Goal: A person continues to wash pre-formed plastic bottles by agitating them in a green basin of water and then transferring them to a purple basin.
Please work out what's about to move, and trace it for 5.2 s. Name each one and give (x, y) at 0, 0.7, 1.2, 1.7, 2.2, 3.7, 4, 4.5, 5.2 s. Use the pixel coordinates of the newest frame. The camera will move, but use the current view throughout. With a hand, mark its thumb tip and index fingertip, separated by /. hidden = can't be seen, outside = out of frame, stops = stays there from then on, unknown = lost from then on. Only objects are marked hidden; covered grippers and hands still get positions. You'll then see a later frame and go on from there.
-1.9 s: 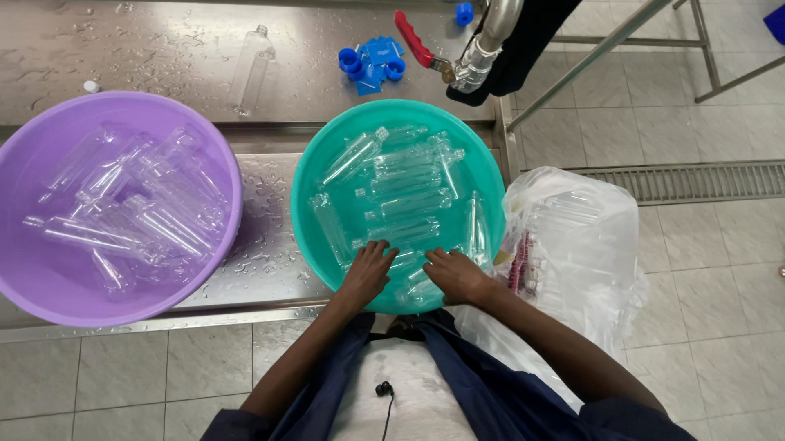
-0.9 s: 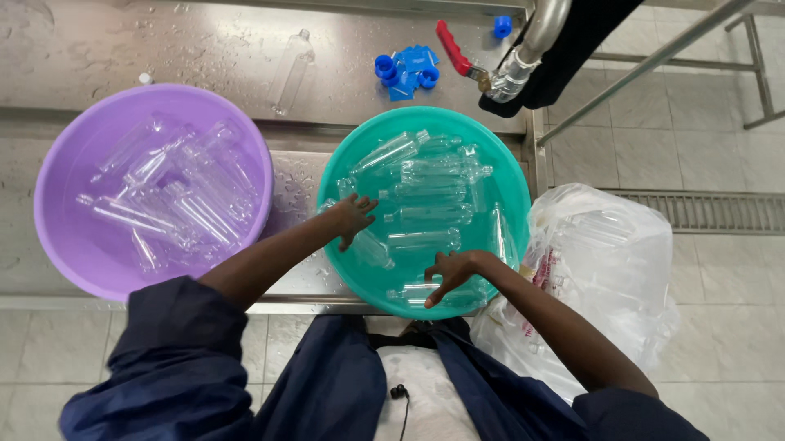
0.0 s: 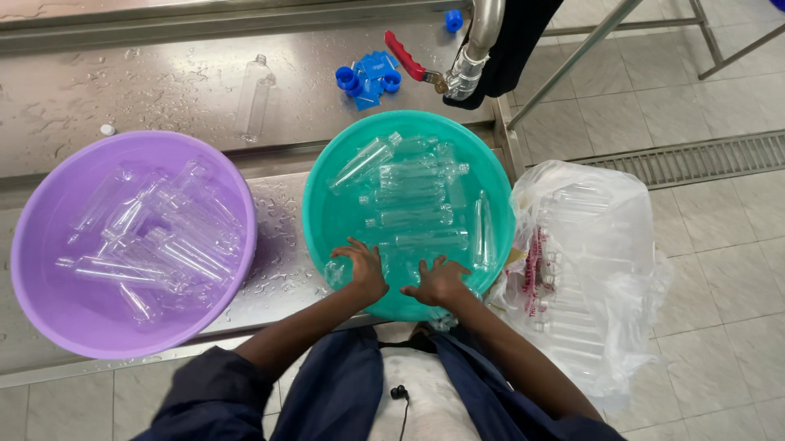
bunch of clear plastic bottles: (395, 269) (397, 245) (393, 236) (394, 232) (396, 235) (397, 232) (398, 232) (399, 234) (395, 253)
left hand: (382, 287)/(376, 257) (407, 254)/(365, 220) (393, 235)/(356, 201) (374, 230)/(353, 214) (394, 230)/(367, 215) (375, 221)/(360, 207) (379, 222)/(356, 207) (392, 218)/(349, 202) (392, 224)/(376, 221)
right hand: (400, 294)/(424, 267) (393, 257)/(421, 239) (406, 234)/(431, 217) (381, 230)/(421, 193) (389, 233)/(421, 192) (400, 220)/(421, 196) (398, 223)/(423, 197) (405, 221)/(436, 202) (397, 228)/(406, 230)

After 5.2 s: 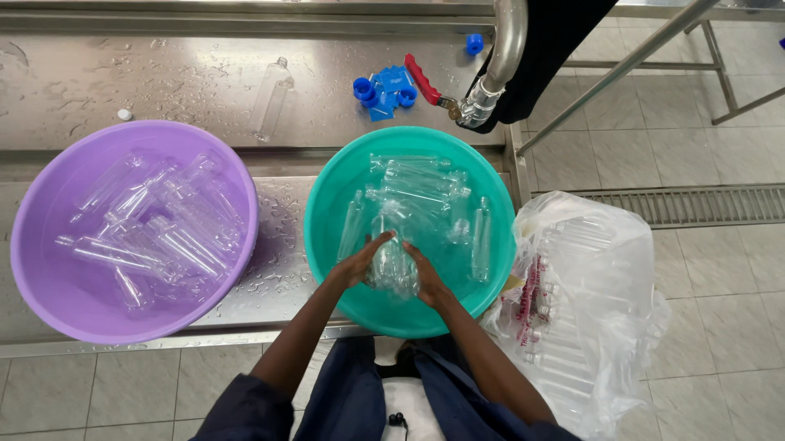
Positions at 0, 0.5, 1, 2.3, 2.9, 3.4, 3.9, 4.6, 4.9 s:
bunch of clear plastic bottles: (394, 266) (406, 263) (409, 287) (410, 271) (408, 285) (412, 293) (418, 301) (425, 291) (419, 298)
left hand: (394, 238)/(379, 232) (392, 268)/(383, 250) (394, 266)/(380, 257) (392, 258)/(390, 257) (396, 258)/(395, 259) (400, 313)/(399, 268) (398, 277)/(404, 266) (393, 262)/(402, 258) (382, 265)/(405, 270)
right hand: (399, 242)/(407, 244) (428, 283)/(418, 250) (427, 274)/(416, 272) (432, 266)/(415, 263) (421, 266)/(403, 280) (446, 303)/(430, 273) (446, 284)/(446, 274) (444, 266)/(414, 282) (430, 269)/(433, 260)

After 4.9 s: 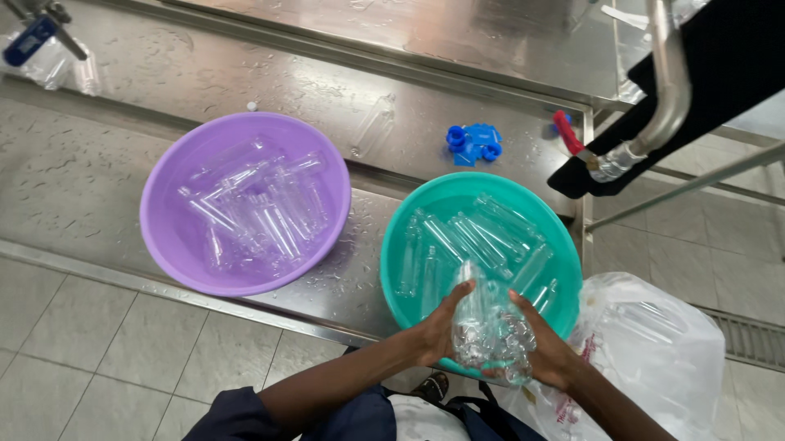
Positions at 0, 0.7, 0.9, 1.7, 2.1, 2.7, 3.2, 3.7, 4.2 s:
bunch of clear plastic bottles: (491, 328) (261, 209) stops
bunch of clear plastic bottles: hidden hidden hidden hidden (478, 314) (497, 316) (489, 297) (481, 282) (473, 285)
left hand: (469, 286)/(475, 301) (270, 215)/(219, 211) (256, 234)/(193, 216) (248, 238)/(226, 207) (386, 271)/(389, 250) (483, 343)/(478, 302) (477, 331)/(461, 295) (460, 311)/(444, 282) (461, 312)/(436, 287)
right hand: (514, 302)/(507, 299) (274, 214)/(294, 173) (306, 234)/(313, 197) (519, 311)/(519, 299) (552, 304)/(546, 292) (517, 300)/(555, 298) (516, 305)/(538, 306) (531, 305)/(536, 282) (496, 327)/(494, 280)

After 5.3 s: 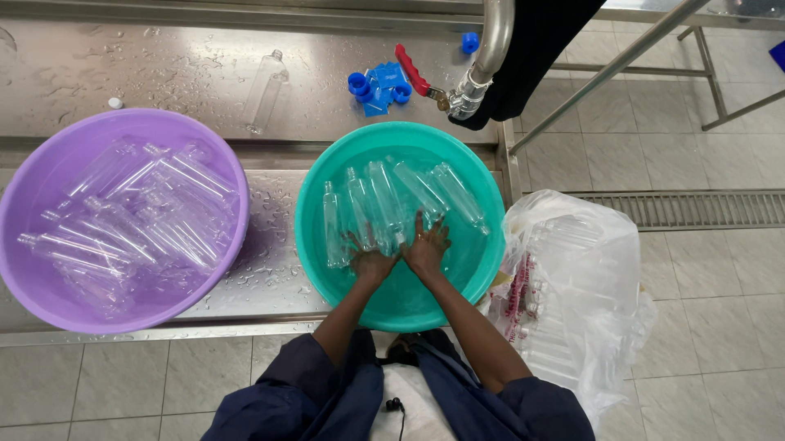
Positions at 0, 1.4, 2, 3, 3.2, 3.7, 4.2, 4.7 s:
bunch of clear plastic bottles: (397, 243) (395, 234) (398, 234) (397, 232) (398, 233) (394, 235) (398, 250) (396, 266)
left hand: (408, 243)/(363, 217) (397, 230)/(358, 207) (395, 221)/(350, 208) (393, 235)/(367, 227) (393, 237)/(366, 232) (398, 229)/(380, 222) (397, 248)/(372, 233) (394, 255)/(369, 246)
right hand: (398, 247)/(421, 208) (388, 233)/(436, 202) (390, 232)/(422, 200) (401, 225)/(444, 204) (406, 225)/(443, 208) (396, 227)/(404, 222) (413, 240)/(417, 230) (406, 258)/(426, 247)

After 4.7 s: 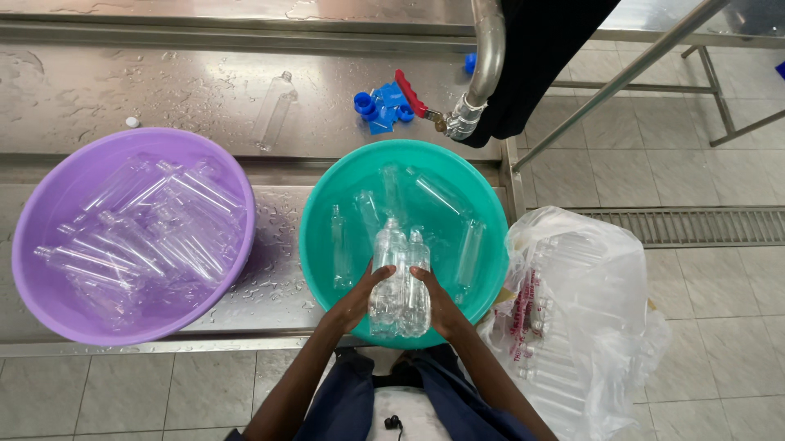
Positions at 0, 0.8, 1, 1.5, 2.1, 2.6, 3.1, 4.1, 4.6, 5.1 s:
bunch of clear plastic bottles: (400, 282) (403, 289) (402, 287) (406, 299) (411, 295) (406, 315) (399, 282) (409, 315) (410, 321) (427, 305)
left hand: (398, 271)/(374, 262) (388, 271)/(397, 276) (379, 276)/(391, 272) (389, 282)/(381, 262) (395, 284)/(375, 264) (395, 282)/(378, 268) (380, 289)/(375, 264) (377, 297)/(387, 286) (377, 288)/(387, 287) (388, 265)/(399, 272)
right hand: (410, 275)/(430, 263) (417, 279)/(404, 281) (417, 280)/(405, 278) (420, 284)/(396, 284) (430, 286)/(409, 286) (427, 286)/(410, 298) (420, 279)/(408, 278) (433, 300)/(416, 299) (429, 295)/(432, 290) (430, 271)/(413, 302)

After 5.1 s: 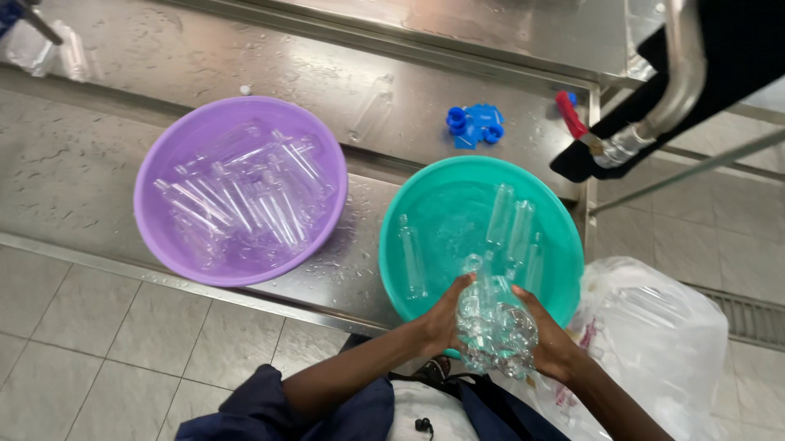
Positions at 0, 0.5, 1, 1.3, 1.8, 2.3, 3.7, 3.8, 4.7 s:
bunch of clear plastic bottles: (493, 321) (361, 237) (262, 197) (269, 188) stops
bunch of clear plastic bottles: (515, 230) (515, 230) (515, 230) (515, 230) (515, 230) (515, 230) (492, 238) (491, 235) (469, 228)
left hand: (474, 271)/(470, 283) (327, 233)/(334, 225) (256, 170)/(199, 136) (243, 147)/(206, 121) (227, 130)/(183, 97) (284, 118)/(256, 86) (503, 302)/(457, 267) (510, 310)/(469, 262) (463, 251)/(442, 208)
right hand: (516, 287)/(487, 313) (376, 223)/(379, 208) (264, 207)/(277, 161) (282, 209)/(300, 163) (258, 285)/(228, 246) outside/(175, 433) (476, 260)/(482, 198) (473, 252)/(492, 195) (460, 236)/(517, 219)

